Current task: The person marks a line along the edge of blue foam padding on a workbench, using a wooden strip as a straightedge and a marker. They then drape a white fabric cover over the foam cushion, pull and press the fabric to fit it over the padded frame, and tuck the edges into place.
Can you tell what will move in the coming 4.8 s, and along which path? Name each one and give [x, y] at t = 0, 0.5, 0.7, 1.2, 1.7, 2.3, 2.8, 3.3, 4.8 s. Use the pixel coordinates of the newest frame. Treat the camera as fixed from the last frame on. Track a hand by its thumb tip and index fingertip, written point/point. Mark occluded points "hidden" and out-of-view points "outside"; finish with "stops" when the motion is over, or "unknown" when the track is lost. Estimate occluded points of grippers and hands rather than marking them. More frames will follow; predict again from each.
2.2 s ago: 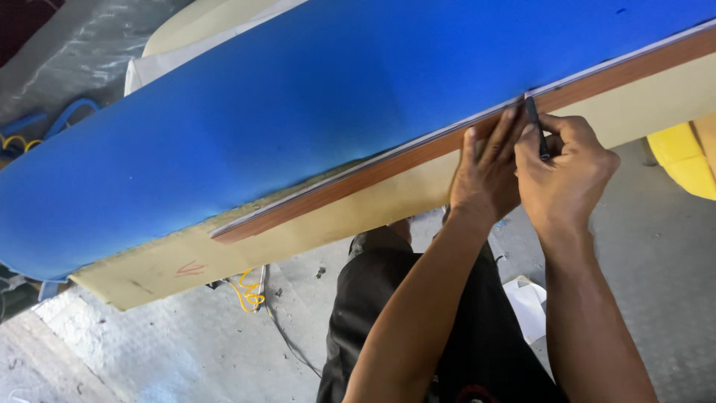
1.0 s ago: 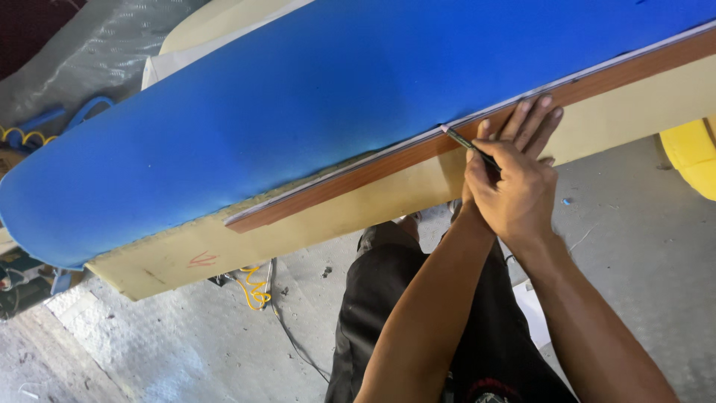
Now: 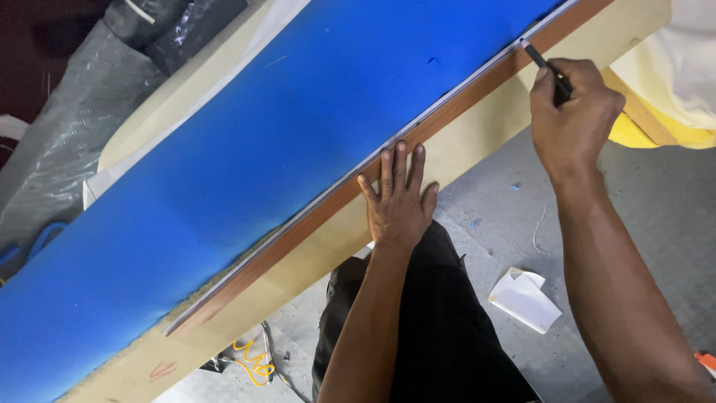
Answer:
long wooden strip: [407, 142] [406, 142] [414, 136] [417, 132] [416, 132] [416, 132] [394, 171] [392, 205] [151, 289]
black marking pencil: [544, 66] [503, 88] [449, 128] [394, 173] [361, 196] [417, 194] [545, 180] [664, 85] [406, 35]
left hand: [435, 184]/[419, 149] [437, 184]/[419, 147] [435, 184]/[420, 148] [432, 194]/[424, 145] [443, 180]/[425, 140] [414, 197]/[415, 148] [384, 199]/[360, 174] [361, 232]/[352, 211] [143, 339]/[153, 323]
right hand: [550, 77]/[549, 73] [501, 93]/[506, 92] [448, 132]/[453, 128] [391, 177]/[399, 173] [357, 204]/[366, 197] [430, 204]/[432, 194] [558, 194]/[538, 193] [675, 94]/[643, 88] [404, 7]/outside

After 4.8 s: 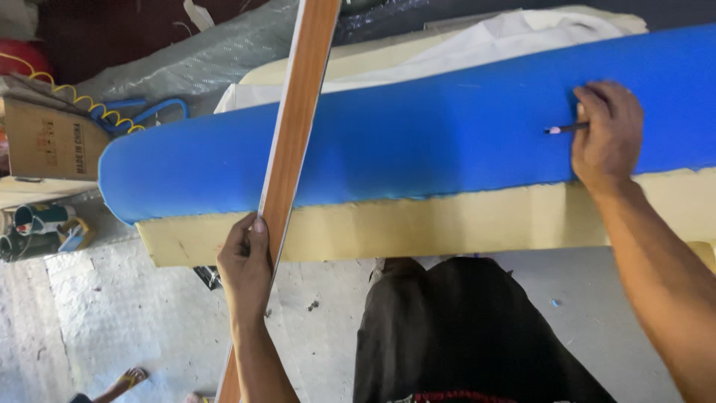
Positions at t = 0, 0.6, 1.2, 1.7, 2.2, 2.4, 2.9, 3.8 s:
long wooden strip: [279, 190] [289, 206] [289, 214] [151, 309] [138, 393] [151, 394] [157, 373] [46, 301]
black marking pencil: [573, 128] [458, 182] [386, 174] [280, 215] [21, 275] [28, 335] [57, 299] [92, 240]
left hand: [258, 220]/[261, 214] [287, 233]/[280, 218] [299, 256]/[278, 234] [163, 325]/[168, 304] [149, 398]/[150, 388] [157, 394]/[156, 388] [162, 376]/[161, 372] [57, 309]/[46, 301]
right hand: [585, 108]/[580, 99] [447, 192]/[449, 181] [392, 187]/[387, 183] [281, 224]/[280, 214] [29, 286]/[39, 282] [32, 331]/[26, 325] [48, 287]/[54, 287] [91, 237]/[102, 242]

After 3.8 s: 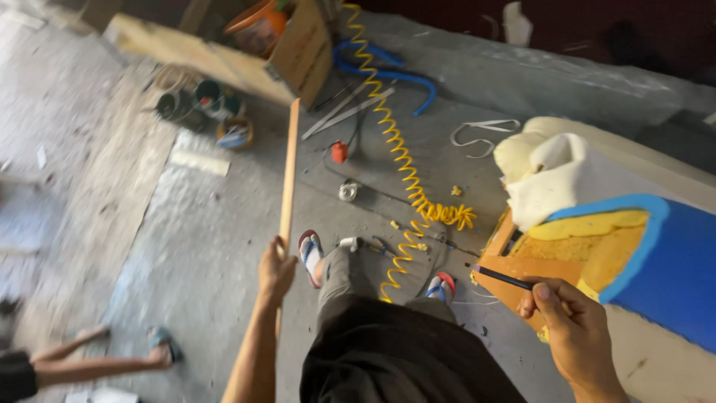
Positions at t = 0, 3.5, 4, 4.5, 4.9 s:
right hand: [536, 288]/[524, 291] outside outside outside outside

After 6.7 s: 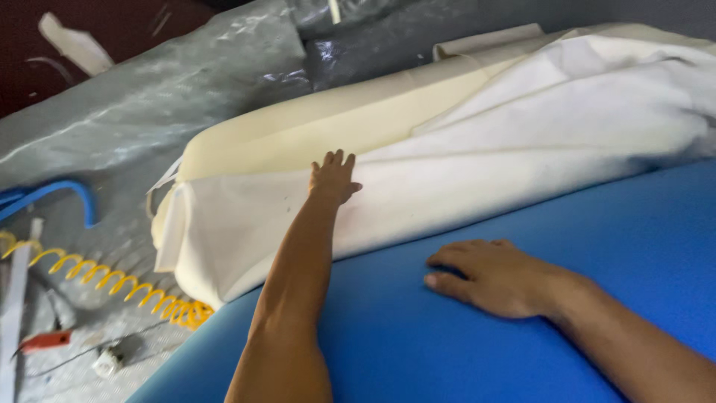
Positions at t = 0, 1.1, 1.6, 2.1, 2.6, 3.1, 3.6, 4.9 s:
white fabric cover: [470, 162] [504, 171] [532, 162] [547, 219] outside outside [682, 347] outside
left hand: [361, 185]/[353, 154] [379, 243]/[380, 224] [389, 208]/[373, 204] [487, 399]/[465, 399] outside/[608, 305] outside outside outside
right hand: [430, 283]/[430, 264] [446, 226]/[439, 210] [460, 220]/[458, 220] [495, 180]/[473, 149] outside outside outside outside

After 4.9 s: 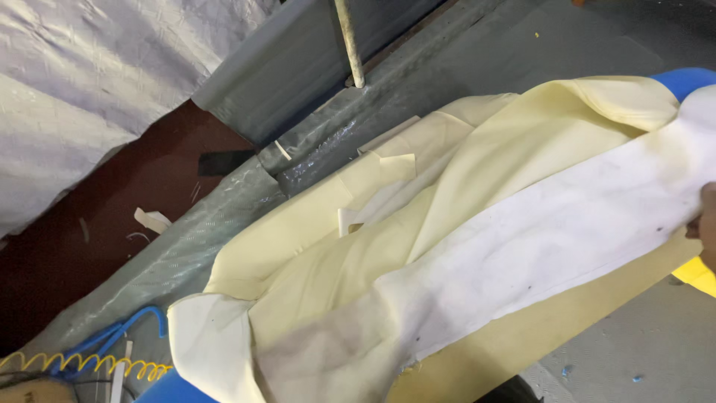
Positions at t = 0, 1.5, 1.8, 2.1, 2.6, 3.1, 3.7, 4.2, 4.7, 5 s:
white fabric cover: [459, 241] [489, 225] [509, 214] [519, 200] [556, 169] [592, 129] [605, 139] [623, 62] [658, 13] [623, 30]
left hand: [256, 381]/[240, 366] [593, 126]/[551, 136] [586, 136]/[548, 139] [570, 143]/[536, 147] [662, 128]/[614, 122] [686, 97]/[607, 86] outside/[711, 121] [688, 32]/[688, 5] outside outside
right hand: [698, 185]/[694, 190] [636, 159]/[611, 156] [696, 133]/[662, 139] [638, 152]/[618, 173] outside/[708, 146] [650, 107]/[617, 126] outside/[673, 123] [675, 30]/[649, 44] [631, 80]/[617, 24] [606, 54]/[582, 28]

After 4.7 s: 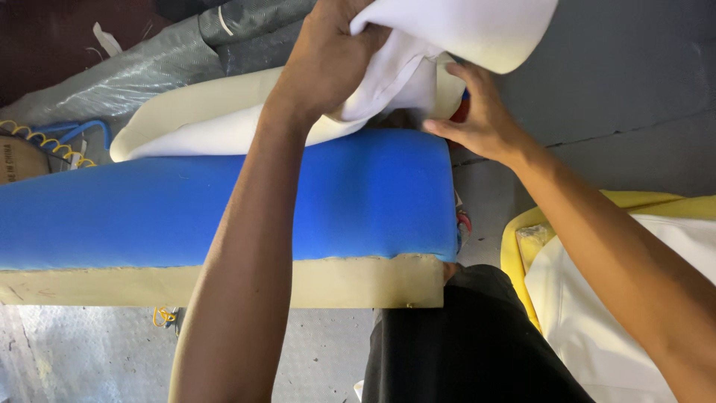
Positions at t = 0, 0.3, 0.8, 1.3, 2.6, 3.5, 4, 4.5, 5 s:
white fabric cover: [386, 73] [380, 70] [354, 189] [343, 182] [338, 184] [337, 192] [340, 169] [249, 167] [241, 158]
left hand: [382, 24]/outside [371, 32]/[381, 27] [423, 296]/[434, 265] [387, 297]/[394, 274] [415, 304]/[415, 300] [406, 321]/[408, 288] [375, 355]/[371, 323] [307, 374]/[293, 353] [131, 316]/[121, 291]
right hand: [425, 126]/[449, 50] [394, 86]/[393, 38] [464, 234]/[469, 189] [459, 206]/[474, 151] [444, 197]/[446, 191] [485, 151]/[496, 130] [306, 151]/[317, 131] [235, 195]/[231, 178] [225, 132]/[246, 156]

